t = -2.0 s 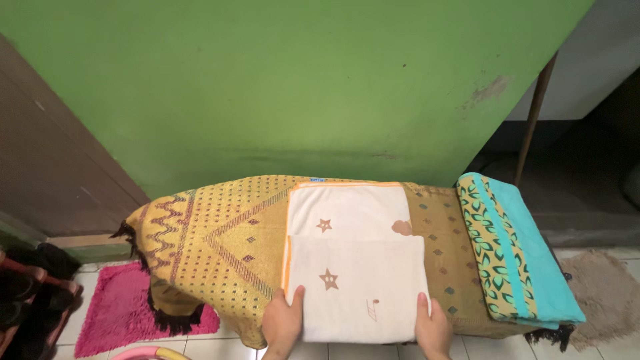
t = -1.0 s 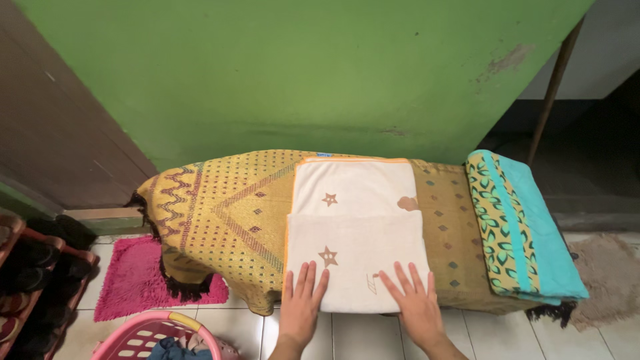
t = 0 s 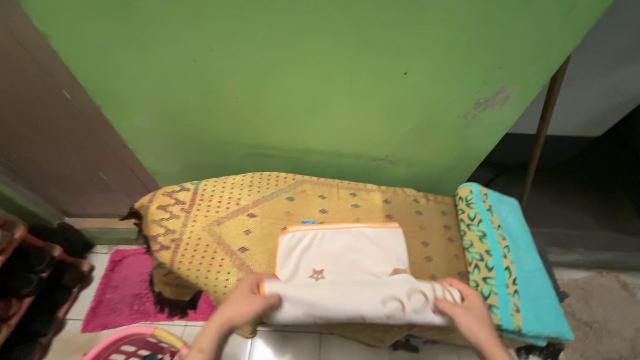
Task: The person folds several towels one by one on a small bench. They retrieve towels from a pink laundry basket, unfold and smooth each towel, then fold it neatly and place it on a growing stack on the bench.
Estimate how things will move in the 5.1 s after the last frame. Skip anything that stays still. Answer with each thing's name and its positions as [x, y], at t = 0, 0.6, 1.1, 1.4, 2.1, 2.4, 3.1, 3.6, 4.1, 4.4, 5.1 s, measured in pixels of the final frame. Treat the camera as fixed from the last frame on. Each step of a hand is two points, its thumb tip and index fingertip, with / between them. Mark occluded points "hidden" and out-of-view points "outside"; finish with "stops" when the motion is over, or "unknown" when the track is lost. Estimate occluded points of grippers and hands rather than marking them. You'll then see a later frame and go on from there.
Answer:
white towel with brown stars: [350, 280] [349, 277] [344, 258] [341, 262] [363, 266] [424, 259] [567, 302] [566, 305] [574, 296] [574, 292] [580, 264]
left hand: [276, 301]/[284, 292] [288, 270]/[282, 278] [275, 234]/[275, 238] [278, 240]/[273, 247] [307, 236]/[299, 238] [375, 203]/[364, 209] [574, 219]/[550, 211] [571, 237]/[550, 231] [583, 249]/[589, 227] [587, 264]/[580, 243] [560, 259]/[556, 234]
right hand: [434, 301]/[433, 289] [419, 272]/[411, 274] [415, 236]/[412, 243] [407, 241]/[411, 249] [423, 270]/[418, 271] [492, 293]/[489, 290] outside/[601, 353] outside/[614, 359] [608, 335]/outside [553, 314]/[579, 302] [554, 281]/[575, 263]

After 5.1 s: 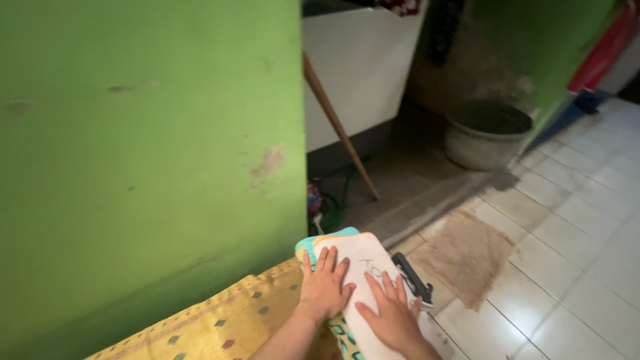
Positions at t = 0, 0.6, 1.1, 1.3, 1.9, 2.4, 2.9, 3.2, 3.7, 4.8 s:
white towel with brown stars: [368, 280] [355, 300] stops
left hand: [352, 285]/[344, 258] [186, 353]/[154, 310] outside outside unknown
right hand: [357, 308]/[368, 276] [209, 349]/[218, 295] outside outside unknown

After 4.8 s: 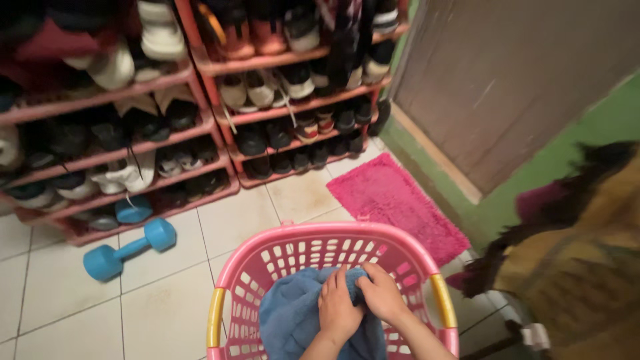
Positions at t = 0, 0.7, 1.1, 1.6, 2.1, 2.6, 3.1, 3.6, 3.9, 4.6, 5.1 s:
blue towel with lace band: [312, 315] [353, 288] [490, 266] hidden hidden hidden hidden hidden hidden outside hidden
left hand: [365, 305]/[343, 266] [420, 285]/[378, 229] [470, 252]/[444, 183] outside/[627, 332] outside outside unknown
right hand: [361, 282]/[363, 278] [443, 207]/[438, 212] outside unknown

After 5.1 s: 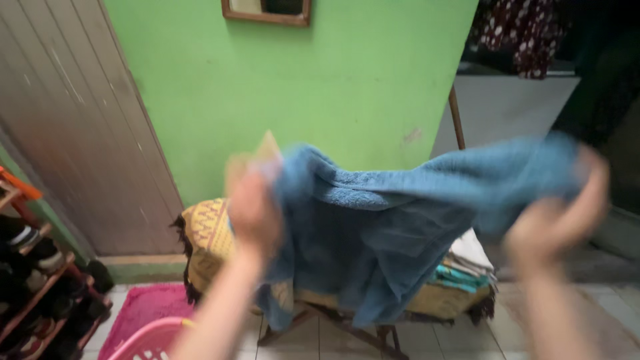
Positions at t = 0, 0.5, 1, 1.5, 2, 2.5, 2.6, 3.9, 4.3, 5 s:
blue towel with lace band: [385, 235] [368, 331] [398, 208] [376, 304] [360, 329] [360, 330] [366, 330] [385, 318] [372, 315] [360, 332]
left hand: [268, 192]/[272, 178] [276, 249]/[274, 250] [296, 232]/[298, 228] [292, 236]/[292, 237] [352, 234]/[356, 235] [365, 271]/[357, 255] [356, 284]/[351, 262] [309, 338]/[315, 333] [343, 300]/[346, 295] [324, 290]/[327, 278]
right hand: [497, 190]/[493, 177] [440, 259]/[435, 249] [435, 255]/[423, 247] [448, 232]/[439, 218] [368, 275]/[364, 248] [390, 255]/[384, 249] [397, 254]/[392, 246] [457, 239]/[455, 231] [403, 252]/[406, 242] [408, 268]/[404, 268]

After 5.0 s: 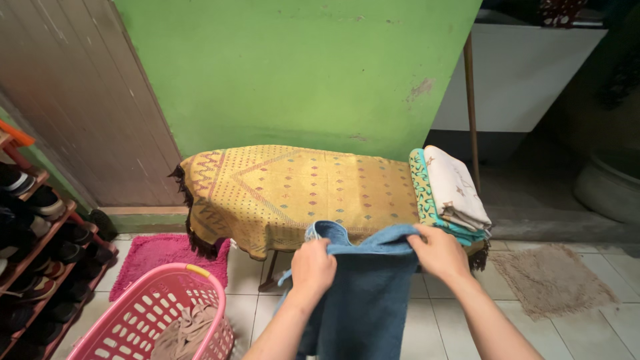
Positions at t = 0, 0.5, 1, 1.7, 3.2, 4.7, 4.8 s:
blue towel with lace band: [360, 295] [329, 287] [318, 265] [320, 284] [316, 279] [336, 259] [333, 259]
left hand: [326, 254]/[328, 243] [275, 208]/[277, 202] [249, 182]/[254, 175] [200, 196]/[203, 189] [192, 207]/[200, 197] [302, 152]/[316, 142] [296, 150]/[309, 140]
right hand: [411, 235]/[407, 234] [431, 265]/[419, 247] [416, 284]/[415, 284] [464, 277]/[461, 285] [473, 262]/[496, 260] [401, 297]/[397, 286] [398, 306]/[396, 297]

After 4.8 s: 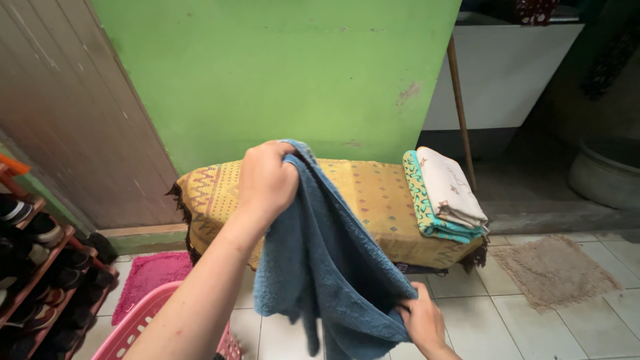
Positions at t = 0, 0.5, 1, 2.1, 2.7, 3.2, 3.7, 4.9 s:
blue towel with lace band: [330, 265] [303, 261] [317, 268] [353, 265] [349, 261] [347, 250] [351, 103] [335, 191]
left hand: [287, 160]/[300, 149] [225, 158]/[234, 148] [158, 208]/[173, 194] [180, 243]/[180, 243] [156, 239]/[154, 222] [158, 195]/[165, 200] outside [207, 224]/[205, 218]
right hand: [398, 309]/[397, 300] [436, 294]/[426, 291] [471, 210]/[470, 201] [565, 137]/[566, 146] [567, 149]/[566, 153] [549, 158]/[545, 159] outside [471, 226]/[470, 225]

